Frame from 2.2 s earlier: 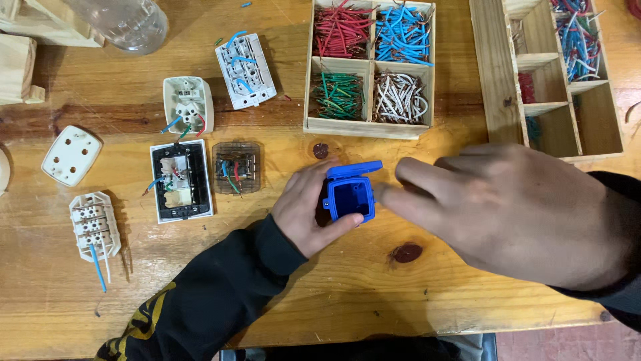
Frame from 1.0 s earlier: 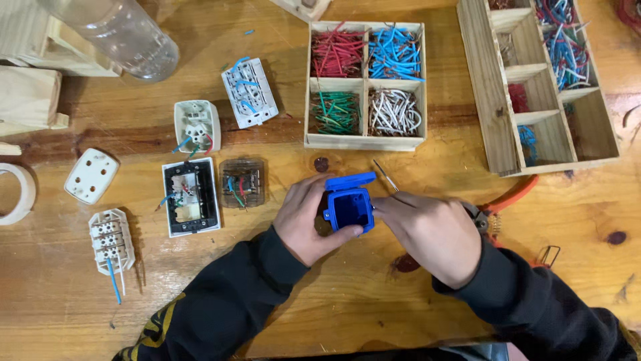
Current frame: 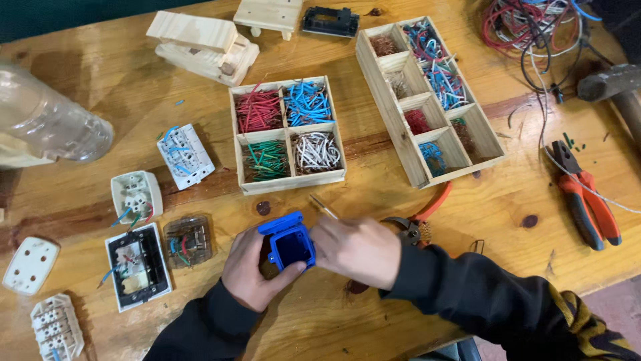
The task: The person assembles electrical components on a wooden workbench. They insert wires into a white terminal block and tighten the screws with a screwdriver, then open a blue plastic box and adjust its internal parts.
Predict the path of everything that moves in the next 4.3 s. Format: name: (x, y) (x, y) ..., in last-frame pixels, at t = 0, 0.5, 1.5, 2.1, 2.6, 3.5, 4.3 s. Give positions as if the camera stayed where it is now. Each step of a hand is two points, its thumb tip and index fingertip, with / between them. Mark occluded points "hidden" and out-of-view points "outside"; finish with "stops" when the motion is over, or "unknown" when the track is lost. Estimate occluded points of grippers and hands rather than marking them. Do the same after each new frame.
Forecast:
blue hinged box cover: (281, 225) (282, 226) (289, 213) stops
orange-handled screwdriver: (327, 210) (327, 210) (333, 250) (270, 252) (271, 243) stops
left hand: (303, 263)/(285, 223) (301, 265)/(288, 222) (298, 268)/(268, 232) (287, 261)/(266, 237) stops
right hand: (310, 255)/(325, 244) (369, 180)/(375, 183) (327, 255)/(311, 230) (273, 258)/(264, 237) (273, 250)/(263, 230) (275, 248)/(267, 227) (270, 246)/(264, 228)

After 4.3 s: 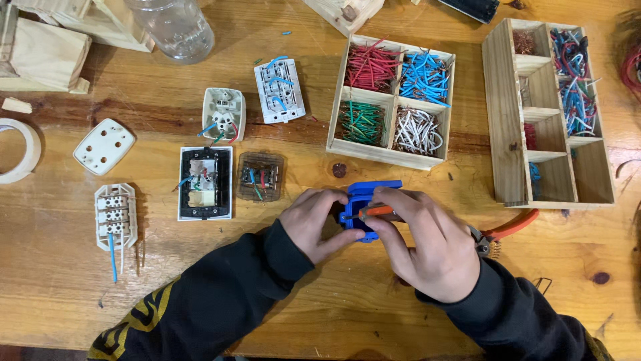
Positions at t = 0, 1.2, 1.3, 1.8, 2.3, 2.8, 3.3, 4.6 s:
blue plastic box base: (360, 218) (358, 218) (358, 219) (358, 220) (344, 225) (356, 217) (346, 218) (359, 220)
blue hinged box cover: (374, 188) (373, 189) (373, 188) (373, 188) (366, 190) stops
orange-handled screwdriver: (376, 211) (373, 215) (374, 214) (373, 212) (369, 213) (365, 213) hidden (358, 214)
left hand: (361, 235)/(345, 202) (361, 235)/(345, 201) (361, 236)/(344, 202) (362, 236)/(346, 202) (357, 235)/(345, 201) (355, 231)/(349, 200) (354, 233)/(350, 200) (343, 230)/(342, 215)
right hand: (376, 216)/(379, 196) (375, 220)/(377, 198) (375, 220)/(378, 197) (377, 214)/(382, 194) (405, 282)/(366, 217) (340, 239)/(381, 194) (365, 254)/(347, 220) (358, 233)/(390, 217)

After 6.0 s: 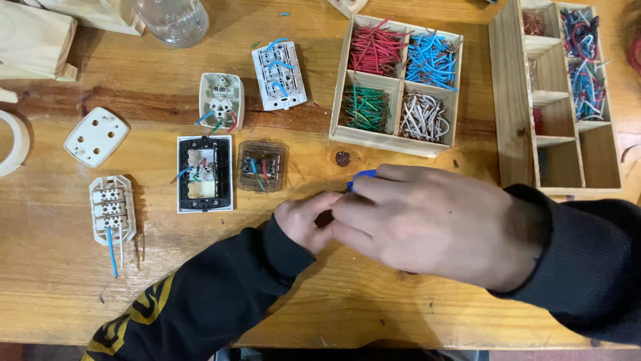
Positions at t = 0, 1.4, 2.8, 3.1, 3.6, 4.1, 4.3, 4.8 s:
blue hinged box cover: (364, 176) (365, 176) (380, 172) (374, 171) (362, 182) (381, 171) (358, 186) (377, 173)
right hand: (360, 224)/(361, 224) (393, 252)/(371, 224) (367, 259)/(366, 217) (411, 266)/(363, 216) (418, 262)/(357, 205) (359, 219)/(369, 186) (419, 268)/(361, 203) (354, 244)/(373, 202)

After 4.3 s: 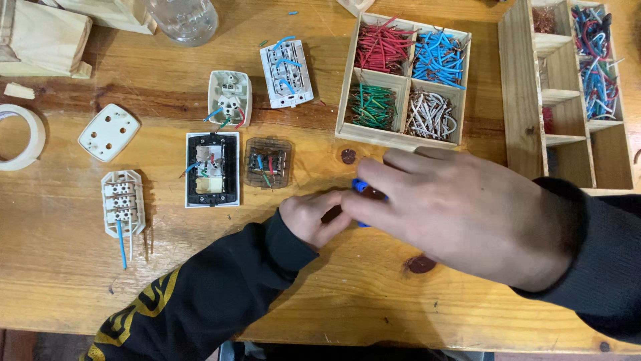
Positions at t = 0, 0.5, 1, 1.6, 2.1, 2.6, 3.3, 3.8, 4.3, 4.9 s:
blue plastic box base: (367, 207) hidden hidden (367, 214) (362, 213) (362, 210) (369, 211) (368, 202) (376, 202) (394, 210)
blue hinged box cover: (361, 185) (380, 172) (379, 170) (378, 170) (376, 169) (382, 172) (387, 168) (385, 172) (386, 172) (383, 164)
left hand: (348, 208)/(350, 199) (352, 210)/(354, 197) (351, 213)/(357, 199) (353, 209)/(351, 195) (354, 210)/(354, 198) (356, 208)/(355, 200) (355, 208)/(351, 194) (352, 212)/(355, 201) (355, 207)/(357, 201) (362, 206)/(361, 199)
right hand: (420, 266)/(362, 200) (354, 241)/(373, 199) (405, 260)/(359, 216) (414, 274)/(357, 198) (411, 266)/(351, 195) (358, 243)/(390, 208) (402, 259)/(360, 225) (356, 254)/(350, 196) (415, 233)/(394, 208) (445, 247)/(460, 255)

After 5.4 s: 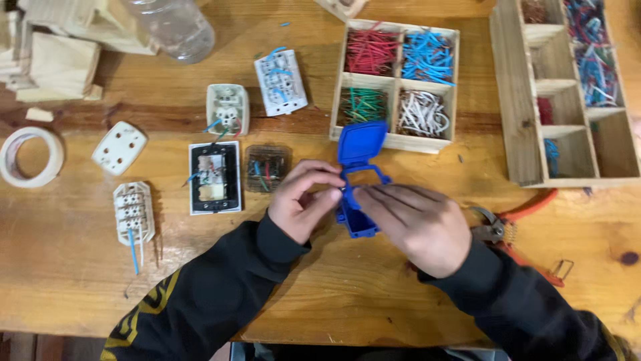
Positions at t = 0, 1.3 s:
blue hinged box cover: (362, 152) (350, 223)
left hand: (337, 189)/(340, 184) (360, 246)/(352, 221)
right hand: (365, 204)/(355, 199) (370, 228)/(364, 222)

